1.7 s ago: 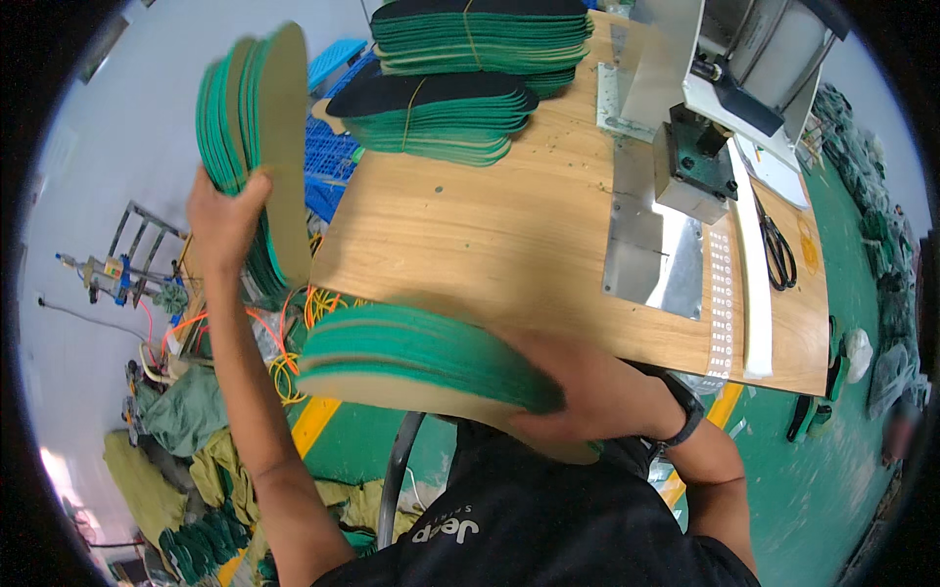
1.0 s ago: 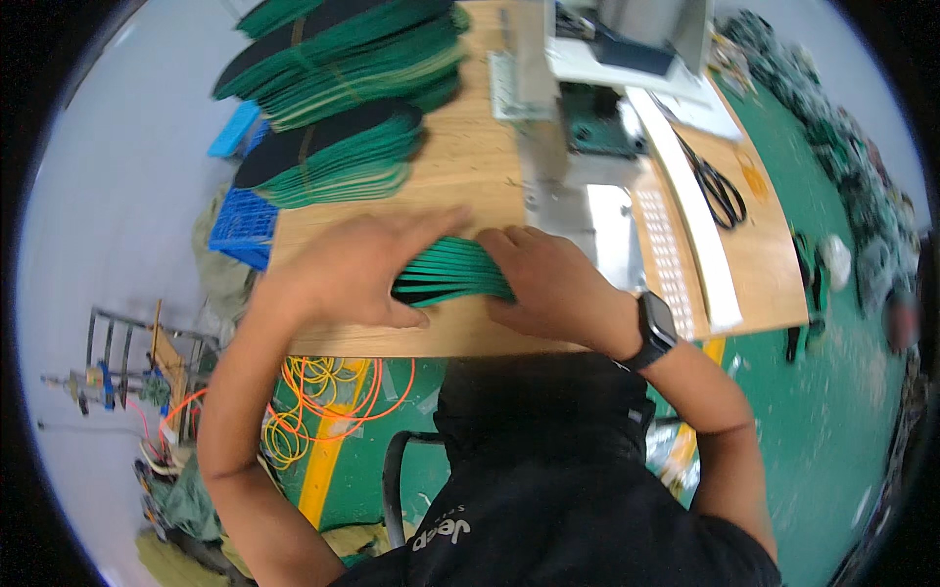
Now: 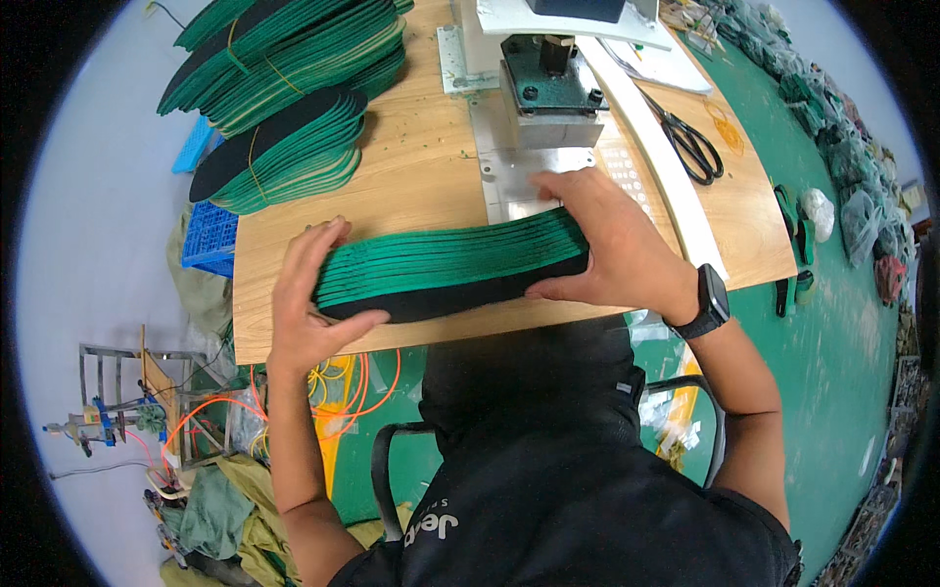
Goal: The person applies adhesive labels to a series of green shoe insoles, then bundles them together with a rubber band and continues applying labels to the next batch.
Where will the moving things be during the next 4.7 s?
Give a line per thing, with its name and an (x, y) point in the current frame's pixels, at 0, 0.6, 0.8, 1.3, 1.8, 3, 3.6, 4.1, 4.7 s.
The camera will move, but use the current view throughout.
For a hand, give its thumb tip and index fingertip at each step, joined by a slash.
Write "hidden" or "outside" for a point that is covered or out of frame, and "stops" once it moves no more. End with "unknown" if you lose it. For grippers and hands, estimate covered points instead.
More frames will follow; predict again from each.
loose stack of green and black insoles: (448, 270) (466, 265) (462, 257) (467, 246) (479, 250) (472, 181) (469, 179) (479, 179) (479, 179)
clear strip of white logo labels: (624, 169) (624, 169) (624, 169) (624, 169) (624, 169) (624, 169) (624, 169) (654, 286) (661, 277)
left hand: (389, 311)/(356, 221) (389, 308)/(358, 230) (386, 311)/(350, 244) (377, 287)/(342, 234) (355, 224)/(352, 200) (381, 228)/(348, 149) (375, 218)/(340, 154) (339, 245)/(335, 222) (605, 238)/(608, 247)
right hand: (545, 275)/(539, 191) (561, 280)/(554, 193) (571, 276)/(560, 200) (571, 268)/(575, 190) (582, 226)/(586, 198) (566, 190)/(584, 152) (570, 184)/(581, 136) (622, 202)/(632, 190) (631, 279)/(645, 257)

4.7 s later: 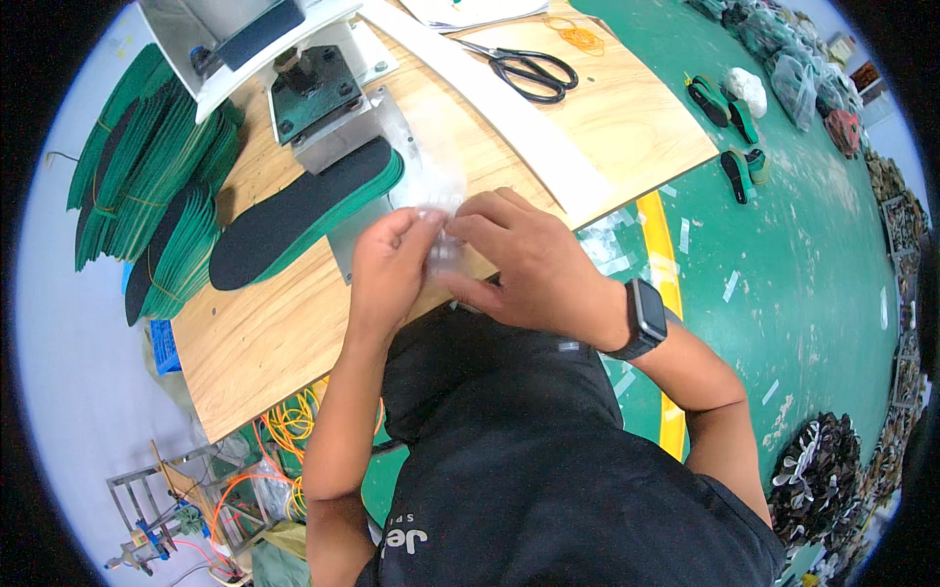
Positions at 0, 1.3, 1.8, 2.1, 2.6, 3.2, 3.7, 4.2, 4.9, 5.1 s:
clear strip of white logo labels: (445, 242) (393, 271) (407, 281) (410, 298) (525, 336) (369, 310) (344, 226) stops
black scissors: (524, 69) (535, 295) (522, 301) (524, 312) (586, 98) (572, 104) stops
left hand: (431, 215)/(447, 219) (406, 245)/(415, 250) (425, 258)/(429, 266) (428, 272)/(429, 282) (507, 343)/(511, 330) (374, 302)/(379, 281) (325, 230)/(295, 173) (321, 225)/(298, 173) (318, 222)/(295, 173) (310, 218)/(292, 187)
right hand: (466, 246)/(467, 216) (561, 369)/(518, 269) (545, 368)/(504, 285) (532, 375)/(508, 299) (587, 115)/(596, 80) (399, 334)/(402, 319) (374, 187)/(381, 212) (370, 170)/(381, 196) (375, 173)/(381, 198) (375, 180)/(378, 203)

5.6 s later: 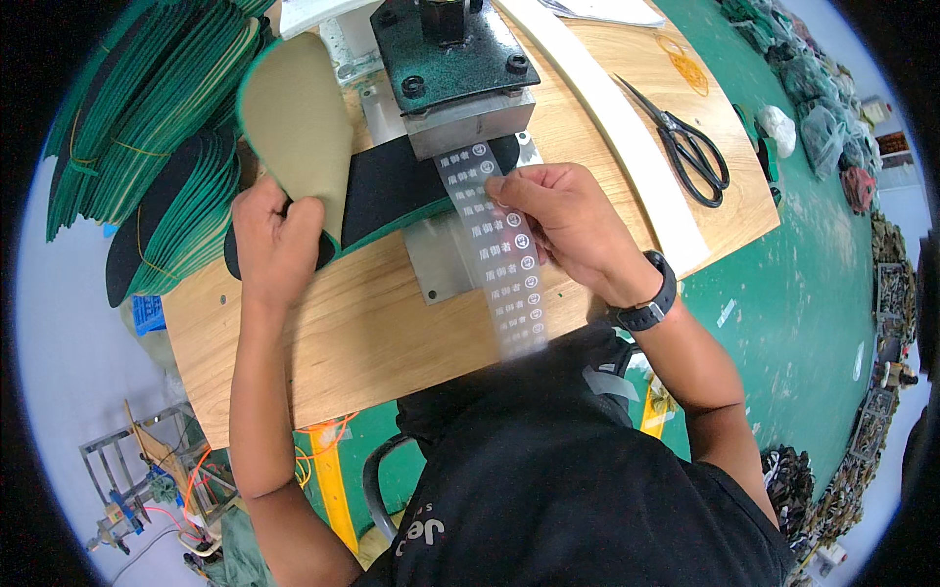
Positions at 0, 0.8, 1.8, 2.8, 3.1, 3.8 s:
clear strip of white logo labels: (499, 249) (502, 258) (504, 253) (505, 252) (505, 252) (521, 262)
left hand: (305, 196)/(313, 184) (373, 206)/(357, 163) (315, 180)/(314, 146) (304, 174)/(310, 161) (307, 175)/(311, 160) (379, 222)/(353, 138)
right hand: (496, 185)/(499, 217) (500, 176)/(499, 211) (497, 178)/(493, 210) (509, 182)/(500, 211) (498, 182)/(496, 215) (535, 179)/(522, 211)

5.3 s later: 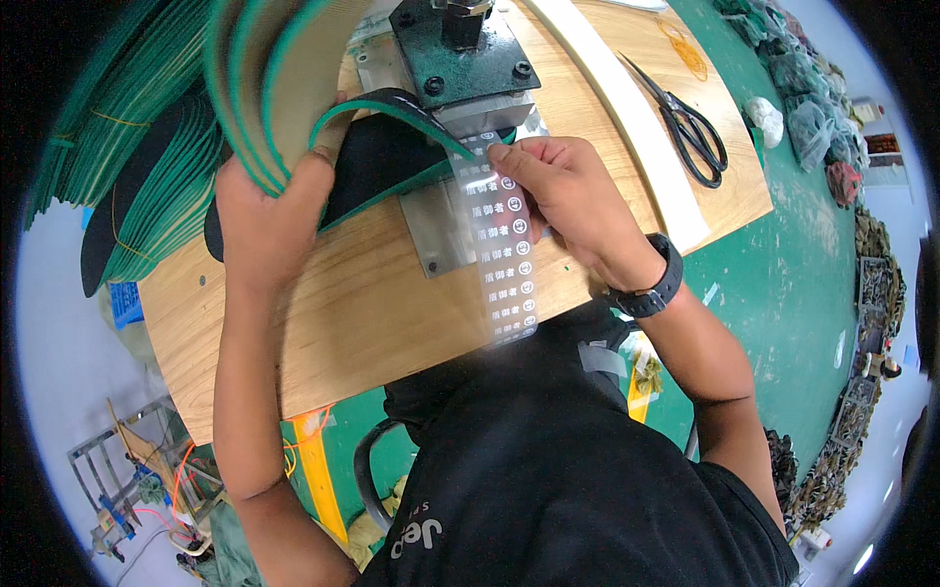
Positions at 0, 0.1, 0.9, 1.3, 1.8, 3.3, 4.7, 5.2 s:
loose stack of green and black insoles: (345, 147) (353, 148) (316, 155) (322, 149) (369, 149) (362, 148) (309, 164) (352, 157)
left hand: (323, 153)/(322, 123) (359, 172)/(337, 111) (277, 138)/(279, 113) (289, 143)/(290, 134) (378, 191)/(348, 99) (369, 183)/(332, 100) (291, 165)/(273, 139) (356, 191)/(312, 106)

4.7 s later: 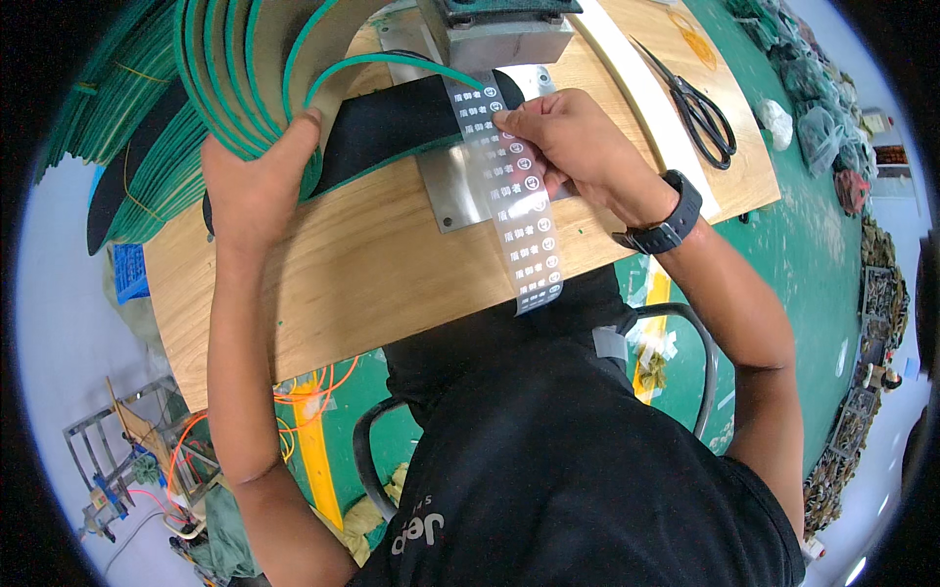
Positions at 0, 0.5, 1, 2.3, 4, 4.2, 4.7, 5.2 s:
loose stack of green and black insoles: (331, 117) (379, 110) (332, 103) (383, 105) (342, 110) (344, 105) (337, 108) (339, 98)
clear strip of white logo labels: (513, 198) (511, 209) (509, 201) (514, 209) (511, 219) (515, 218) (508, 204) (519, 202)
left hand: (313, 116)/(297, 93) (374, 148)/(337, 66) (310, 112)/(296, 92) (372, 167)/(343, 65) (298, 128)/(274, 109) (301, 128)/(279, 111) (288, 143)/(265, 119) (313, 150)/(284, 129)
right hand: (498, 117)/(508, 151) (507, 123)/(510, 156) (512, 115)/(524, 153) (530, 129)/(542, 163) (506, 119)/(521, 155) (508, 118)/(524, 158) (511, 129)/(525, 166) (513, 136)/(521, 166)

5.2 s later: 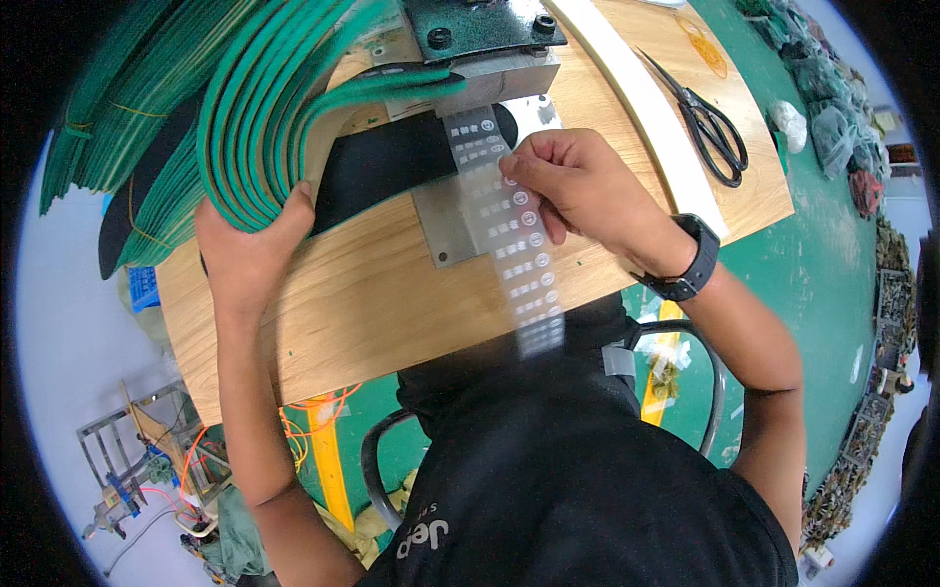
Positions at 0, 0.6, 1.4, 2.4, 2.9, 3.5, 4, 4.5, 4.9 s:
loose stack of green and black insoles: (316, 147) (335, 197) (325, 310) (793, 111) (774, 62) (746, 102) stops
banded bundle of green insoles: (100, 100) (100, 100) (100, 100) (145, 22) (51, 349) (234, 264) (323, 323) (243, 435) (223, 581)
clear strip of white logo labels: (514, 232) (642, 174) stops
yellow rubber band: hidden hidden hidden hidden hidden (299, 384) (397, 476) hidden hidden
left hand: (303, 189)/(274, 167) (309, 236)/(293, 163) (250, 367)/(188, 297) unknown
right hand: (504, 166)/(514, 197) (612, 404)/(566, 391) (353, 351)/(318, 275) (813, 111)/(801, 105) (785, 54)/(768, 59) (407, 370)/(349, 331) (487, 512)/(520, 474) (458, 434)/(381, 338) (392, 567)/(291, 479)

